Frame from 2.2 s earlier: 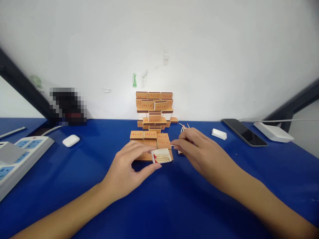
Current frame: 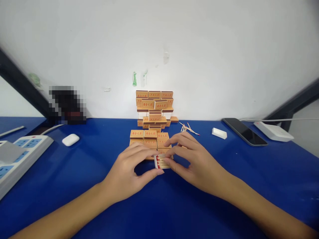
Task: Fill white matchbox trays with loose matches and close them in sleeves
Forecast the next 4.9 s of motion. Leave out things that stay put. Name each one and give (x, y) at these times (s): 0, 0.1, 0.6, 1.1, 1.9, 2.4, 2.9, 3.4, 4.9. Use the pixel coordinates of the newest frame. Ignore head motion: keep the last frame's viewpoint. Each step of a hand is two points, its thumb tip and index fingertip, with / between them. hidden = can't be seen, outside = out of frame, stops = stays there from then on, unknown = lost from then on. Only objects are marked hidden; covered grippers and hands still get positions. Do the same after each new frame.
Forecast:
small bunch of red-tipped matches: hidden hidden hidden hidden hidden hidden (190, 130) (190, 130) (162, 154)
left hand: (162, 170)/(163, 156) (162, 170)/(164, 156) (162, 171)/(163, 156) (162, 171)/(163, 157) (162, 170)/(162, 154) (162, 170)/(162, 155) (159, 165)/(158, 150) (161, 166)/(159, 152) (159, 164)/(158, 148)
right hand: (168, 159)/(166, 161) (169, 159)/(167, 162) (168, 161)/(168, 164) (170, 160)/(166, 162) (168, 159)/(163, 159) (168, 158)/(167, 159) (200, 123)/(201, 125) (192, 131)/(194, 133) (177, 156)/(169, 159)

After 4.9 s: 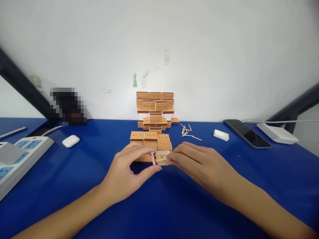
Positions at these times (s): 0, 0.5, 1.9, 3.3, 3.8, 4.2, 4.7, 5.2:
small bunch of red-tipped matches: (185, 133) (185, 133) (185, 133) (178, 141) (182, 139) (184, 132) (173, 145) (163, 151)
right hand: (177, 159)/(169, 162) (175, 159)/(165, 159) (187, 133)/(181, 131) (179, 140)/(178, 143) (181, 140)/(180, 143) (181, 133)/(184, 135) (169, 144)/(166, 149) (164, 150)/(163, 148)

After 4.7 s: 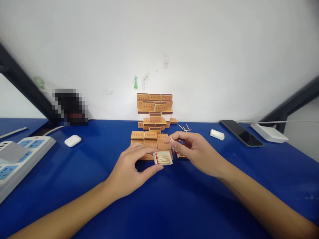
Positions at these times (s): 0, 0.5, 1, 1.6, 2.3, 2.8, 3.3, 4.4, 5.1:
white matchbox tray: (163, 158) (162, 156) (160, 153) (160, 152) (160, 153) (161, 153) (163, 155) stops
small bunch of red-tipped matches: (172, 142) (163, 148) (162, 150) (162, 150) (160, 153) hidden hidden hidden hidden
small bunch of red-tipped matches: hidden hidden hidden hidden hidden (195, 138) (188, 134) (183, 140) (183, 140)
left hand: (161, 166)/(161, 152) (160, 163)/(157, 150) (158, 160)/(157, 147) (158, 160)/(157, 147) (158, 160)/(158, 147) (158, 160)/(156, 148) stops
right hand: (168, 142)/(166, 147) (164, 147)/(163, 146) (162, 151)/(163, 148) (162, 151)/(163, 150) (163, 150)/(156, 148) (191, 128)/(193, 132) (184, 134)/(186, 137) (180, 135)/(182, 138) (179, 135)/(185, 143)

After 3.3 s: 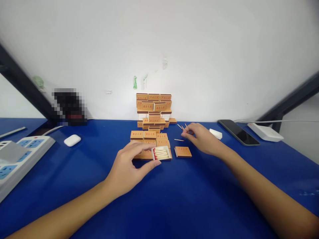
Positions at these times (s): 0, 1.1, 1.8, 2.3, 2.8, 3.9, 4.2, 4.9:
small bunch of red-tipped matches: (186, 133) (181, 139) (182, 139) (178, 132) (166, 135) (158, 150) hidden hidden
right hand: (182, 134)/(184, 136) (178, 134)/(180, 138) (177, 134)/(183, 142) (176, 130)/(180, 136) (170, 135)/(164, 134) (161, 145)/(159, 147) (184, 125)/(185, 130) (185, 125)/(188, 130)

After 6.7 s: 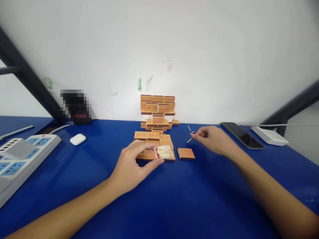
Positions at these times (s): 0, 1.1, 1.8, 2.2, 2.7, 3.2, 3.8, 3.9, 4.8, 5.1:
small bunch of red-tipped matches: (190, 139) (190, 139) (189, 140) (175, 138) (166, 153) hidden hidden hidden hidden hidden
red-tipped wooden match: (192, 133) (192, 133) (192, 133) (192, 133) (192, 133) (192, 133) (194, 131) (192, 127) (187, 127) (186, 130)
right hand: (191, 135)/(196, 140) (190, 138)/(193, 141) (190, 141)/(196, 148) (180, 138)/(182, 143) (169, 154)/(169, 157) (193, 130)/(197, 135) (195, 133)/(197, 138) (194, 131)/(195, 136) (189, 127)/(191, 133) (187, 130)/(189, 136)

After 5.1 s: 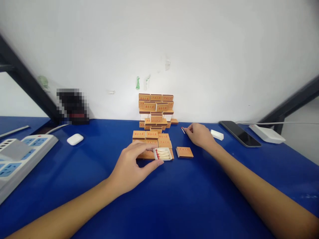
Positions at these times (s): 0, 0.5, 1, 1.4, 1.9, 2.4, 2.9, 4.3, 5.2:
red-tipped wooden match: (185, 129) (184, 130) (172, 135) (163, 151) hidden hidden hidden hidden hidden
red-tipped wooden match: (183, 131) (183, 130) (172, 135) (163, 152) hidden hidden hidden hidden hidden
right hand: (186, 129)/(188, 135) (184, 130)/(188, 138) (176, 134)/(179, 137) (167, 150)/(167, 152) (168, 152)/(167, 155) stops

